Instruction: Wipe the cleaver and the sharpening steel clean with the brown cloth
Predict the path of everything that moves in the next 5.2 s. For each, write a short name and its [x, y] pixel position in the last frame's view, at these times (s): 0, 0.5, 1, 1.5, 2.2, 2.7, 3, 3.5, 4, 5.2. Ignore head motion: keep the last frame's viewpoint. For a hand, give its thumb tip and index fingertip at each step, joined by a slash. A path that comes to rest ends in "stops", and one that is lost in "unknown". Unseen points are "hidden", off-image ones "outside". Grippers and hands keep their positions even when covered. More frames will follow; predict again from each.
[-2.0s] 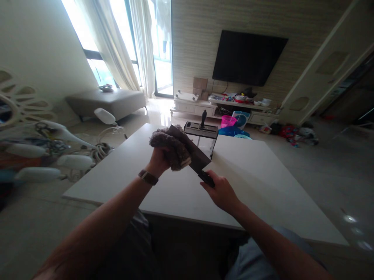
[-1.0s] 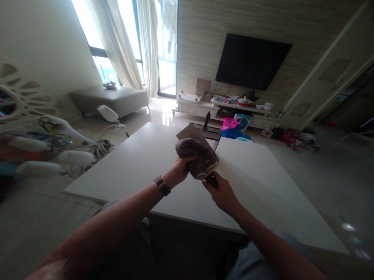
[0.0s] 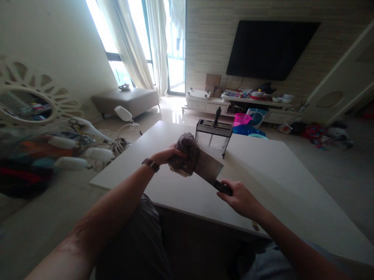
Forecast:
cleaver with black handle: [207, 167] [207, 163] [208, 168] [207, 164] [210, 164] [215, 156] [218, 150] [207, 157] [215, 149] [210, 162]
brown cloth: [185, 154] [186, 145] [187, 154] [185, 144] [188, 148] [190, 147] [211, 159] [185, 138] [205, 154] [175, 133]
left hand: [187, 157]/[189, 149] [188, 143]/[187, 142] [189, 155]/[190, 150] [188, 142]/[191, 142] [189, 145]/[189, 144] [190, 146]/[195, 145] [210, 157]/[212, 153] [187, 136]/[189, 133] [206, 153]/[208, 150] [176, 131]/[180, 124]
right hand: [217, 193]/[221, 194] [215, 188]/[217, 187] [218, 193]/[219, 194] [216, 189]/[217, 190] [218, 189]/[220, 190] [216, 181]/[219, 183] [213, 181]/[215, 179] [210, 183]/[212, 183] [214, 179]/[216, 180] [216, 193]/[215, 199]

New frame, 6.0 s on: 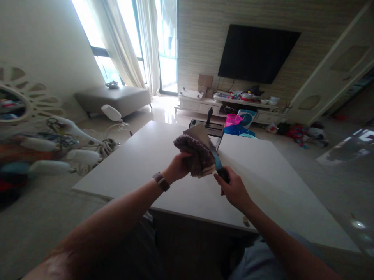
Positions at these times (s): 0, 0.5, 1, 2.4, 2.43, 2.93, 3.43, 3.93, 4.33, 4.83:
cleaver with black handle: [210, 149] [204, 161] [208, 152] [209, 147] [209, 147] [203, 160] [212, 146] [214, 154] [214, 147] [215, 152]
brown cloth: [196, 155] [180, 141] [195, 152] [199, 155] [200, 156] [202, 158] [204, 160] [188, 147] [209, 167] [196, 151]
left hand: [194, 154]/[199, 150] [182, 138]/[184, 134] [195, 152]/[197, 147] [198, 155]/[199, 149] [199, 155]/[199, 150] unknown

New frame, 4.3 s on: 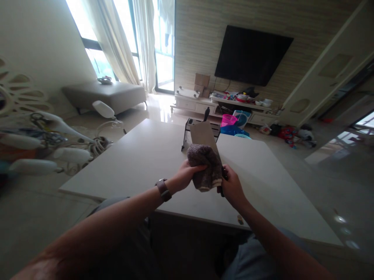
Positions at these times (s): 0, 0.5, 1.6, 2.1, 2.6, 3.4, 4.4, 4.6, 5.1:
cleaver with black handle: [210, 146] [212, 151] [198, 157] [207, 153] [238, 132] [237, 145] [230, 181] [229, 180] [232, 171]
brown cloth: [205, 166] [192, 150] hidden [162, 134] hidden hidden [174, 143] [176, 144] [198, 164]
left hand: [209, 167]/[206, 159] [193, 150]/[192, 145] unknown
right hand: [215, 171]/[217, 174] [215, 170]/[219, 173] [219, 173]/[218, 166] [233, 164]/[233, 156] [251, 132]/[251, 131] [257, 142]/[259, 142] [240, 200]/[241, 197] [234, 196]/[238, 192] [211, 162]/[206, 160]

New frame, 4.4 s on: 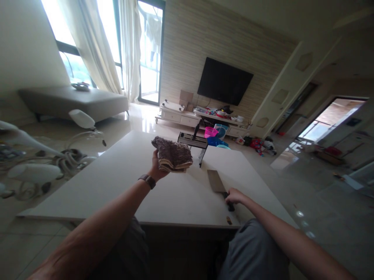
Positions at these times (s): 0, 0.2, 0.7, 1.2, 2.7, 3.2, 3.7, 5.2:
brown cloth: [172, 155] [175, 156] [194, 173] [197, 180] [213, 172] [219, 162] [214, 166] [231, 161]
sharpening steel with black handle: [194, 137] [194, 137] [194, 137] [194, 137] hidden [210, 161] [207, 163] [211, 170]
left hand: [162, 146]/[175, 145] [164, 147]/[176, 145] [183, 157]/[194, 164] [185, 164]/[182, 160] unknown
right hand: [227, 203]/[228, 200] [222, 199]/[226, 196] [204, 170]/[200, 169] [203, 176]/[201, 173] [219, 169]/[214, 167] [224, 163]/[218, 160] [214, 167]/[212, 166] [231, 157]/[225, 156]

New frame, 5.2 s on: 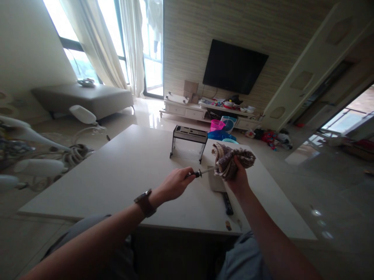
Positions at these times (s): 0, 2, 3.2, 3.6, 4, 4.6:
brown cloth: [231, 160] hidden [233, 163] [210, 172] [237, 161] [212, 172]
sharpening steel with black handle: [206, 171] [211, 175] [211, 166] [213, 167] [211, 175] [213, 174]
left hand: [196, 176]/[193, 181] [203, 185]/[197, 192] [200, 180]/[194, 186] [204, 184]/[198, 191] [202, 185]/[196, 192] [201, 185]/[198, 195]

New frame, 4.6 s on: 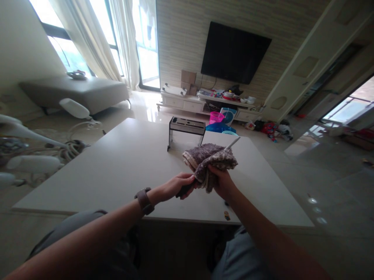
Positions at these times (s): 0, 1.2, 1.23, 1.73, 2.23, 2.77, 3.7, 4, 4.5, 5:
brown cloth: [209, 163] [206, 164] [205, 165] [224, 154] [219, 157] [213, 160] [237, 150] [227, 156] [210, 163] [208, 165]
sharpening steel with black handle: [210, 165] [206, 160] [205, 161] [205, 165] [206, 158] [206, 155] [207, 168] [206, 159] [212, 159] [210, 160]
left hand: [197, 177]/[195, 187] [197, 174]/[192, 181] [197, 175]/[192, 181] [199, 175]/[194, 182] [197, 172]/[194, 179] [198, 174]/[197, 178] [200, 177]/[195, 184] [196, 172]/[189, 181] [198, 173]/[197, 182] [195, 174]/[194, 177]
right hand: [207, 164]/[210, 161] [203, 163]/[206, 160] [202, 164]/[205, 160] [219, 152]/[224, 149] unknown

